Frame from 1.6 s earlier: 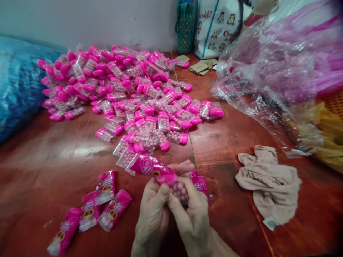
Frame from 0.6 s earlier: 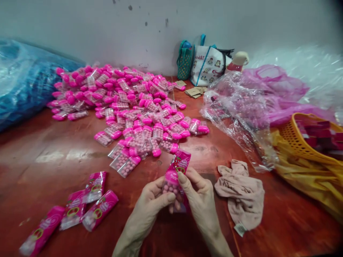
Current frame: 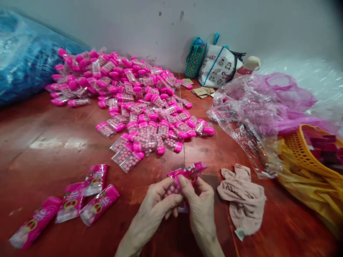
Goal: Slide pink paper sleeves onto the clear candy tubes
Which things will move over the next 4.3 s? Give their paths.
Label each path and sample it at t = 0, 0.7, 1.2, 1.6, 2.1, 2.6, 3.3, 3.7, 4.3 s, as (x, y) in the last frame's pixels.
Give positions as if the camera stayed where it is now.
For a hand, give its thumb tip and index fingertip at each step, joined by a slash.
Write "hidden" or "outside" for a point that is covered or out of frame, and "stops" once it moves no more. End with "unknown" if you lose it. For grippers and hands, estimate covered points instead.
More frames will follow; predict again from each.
clear candy tube with pink cap: (173, 188) (176, 186) (175, 184) (178, 182) (191, 203) (182, 186) (179, 193) (179, 186) (172, 195)
pink printed sleeve: (193, 171) (196, 172) (193, 171) (193, 168) (186, 172) (169, 164) (163, 172) (168, 165) (152, 173)
left hand: (183, 195)/(184, 194) (186, 189)/(189, 189) (184, 187)/(184, 185) (183, 184)/(179, 180) (184, 184)/(182, 178) (177, 175)/(181, 174) (174, 183)/(181, 187) (172, 174)/(177, 171) (154, 167)/(150, 165)
right hand: (180, 178)/(179, 179) (180, 178)/(179, 182) (180, 176)/(179, 180) (183, 174)/(180, 181) (187, 188)/(185, 199) (180, 193)/(174, 177) (176, 201)/(170, 178) (178, 194)/(171, 187) (173, 201)/(168, 210)

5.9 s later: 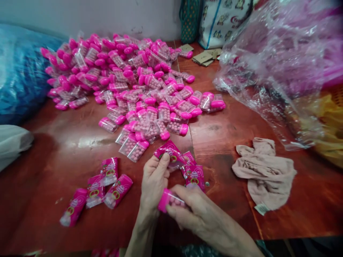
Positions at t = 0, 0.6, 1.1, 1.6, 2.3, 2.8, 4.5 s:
clear candy tube with pink cap: (171, 201) (205, 168) (203, 168) (199, 172) (203, 171) (202, 174) (185, 180)
pink printed sleeve: (169, 154) (176, 156) (174, 165) (169, 175) (175, 184) (166, 179) (167, 157)
left hand: (168, 153)/(169, 161) (174, 154)/(179, 149) (162, 164)/(167, 162) (168, 172)/(168, 164) (173, 180)/(175, 175) (165, 176)/(164, 170) (179, 168)/(181, 165)
right hand: (171, 214)/(176, 219) (185, 167)/(191, 168) (185, 168)/(191, 169) (180, 174)/(187, 174) (185, 175)/(189, 169) (200, 166)/(198, 173) (177, 194)/(176, 189)

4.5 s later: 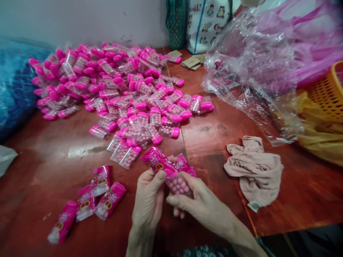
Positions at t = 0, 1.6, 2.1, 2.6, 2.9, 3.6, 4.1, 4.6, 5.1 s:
pink printed sleeve: (189, 173) (189, 173) (189, 173) (189, 173) (188, 182) (184, 178) (170, 197) (169, 192) (167, 192)
right hand: (168, 198)/(168, 193) (254, 175)/(251, 157) (258, 171)/(251, 165) (253, 165)/(258, 157) (191, 176)/(191, 174) (190, 175)/(188, 184) (167, 194)/(170, 208) (168, 192)/(171, 206) (168, 186)/(171, 194)

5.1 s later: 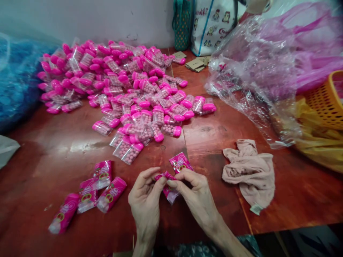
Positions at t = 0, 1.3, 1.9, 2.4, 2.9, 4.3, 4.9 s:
pink printed sleeve: (169, 186) (134, 175) (133, 171) (139, 171) (141, 167) (150, 159) (151, 159)
clear candy tube with pink cap: (157, 133) hidden (159, 174) (161, 180) (167, 176) (165, 180) (168, 182)
left hand: (164, 176)/(157, 170) (122, 163)/(124, 165) (117, 164)/(117, 168) (125, 163)/(126, 161) (153, 163)/(150, 156) (154, 164)/(169, 169) unknown
right hand: (169, 181)/(172, 190) (157, 134)/(146, 132) (157, 174)/(160, 184) (159, 178)/(159, 188) (162, 180)/(161, 178) (164, 179)/(160, 185) (165, 180)/(162, 186)

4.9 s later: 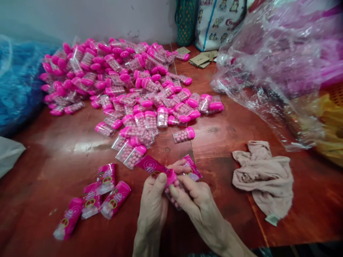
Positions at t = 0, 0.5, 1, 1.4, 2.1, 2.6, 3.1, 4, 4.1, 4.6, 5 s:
pink printed sleeve: (156, 164) (156, 163) (161, 163) (164, 162) (164, 158) (172, 158) (167, 159) (185, 163) (194, 160) (200, 159) (205, 162)
clear candy tube with pink cap: (174, 188) (174, 186) (175, 191) (176, 181) (174, 185) (179, 185) (178, 182) (181, 188) (184, 186) (182, 180) (186, 183)
right hand: (172, 188)/(168, 194) (171, 189)/(168, 192) (176, 187)/(170, 197) (175, 183)/(173, 190) (170, 189)/(170, 196) (172, 191)/(168, 191) (172, 190)/(170, 194) (188, 185)/(190, 170) (188, 178)/(187, 171) (184, 177)/(187, 174) (186, 175)/(186, 180)

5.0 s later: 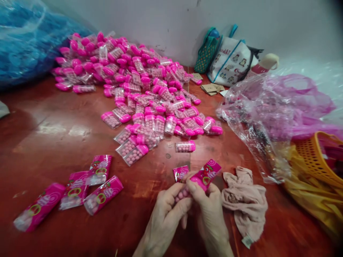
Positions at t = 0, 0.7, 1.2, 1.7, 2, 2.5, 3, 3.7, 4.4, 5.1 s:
pink printed sleeve: (206, 173) (193, 166) (200, 173) (192, 164) (192, 162) (191, 163) (178, 161) (182, 166) (171, 171) (168, 158)
clear candy tube with pink cap: (186, 190) (180, 184) (185, 190) (182, 183) (182, 181) (182, 181) (183, 189) (182, 191) (175, 195) (170, 187)
left hand: (192, 198)/(193, 204) (185, 186)/(186, 192) (191, 193)/(193, 196) (184, 183)/(186, 193) (185, 184)/(186, 192) (185, 183)/(188, 191) (179, 171)/(183, 181) (183, 176)/(190, 177) (180, 181)/(182, 181) (168, 174)/(176, 182)
right hand: (188, 182)/(186, 187) (183, 179)/(179, 179) (184, 177)/(182, 185) (192, 179)/(184, 187) (191, 180)/(184, 185) (187, 180)/(180, 180) (184, 202)/(173, 196) (187, 201)/(181, 186) (180, 208)/(169, 202) (188, 201)/(178, 197)

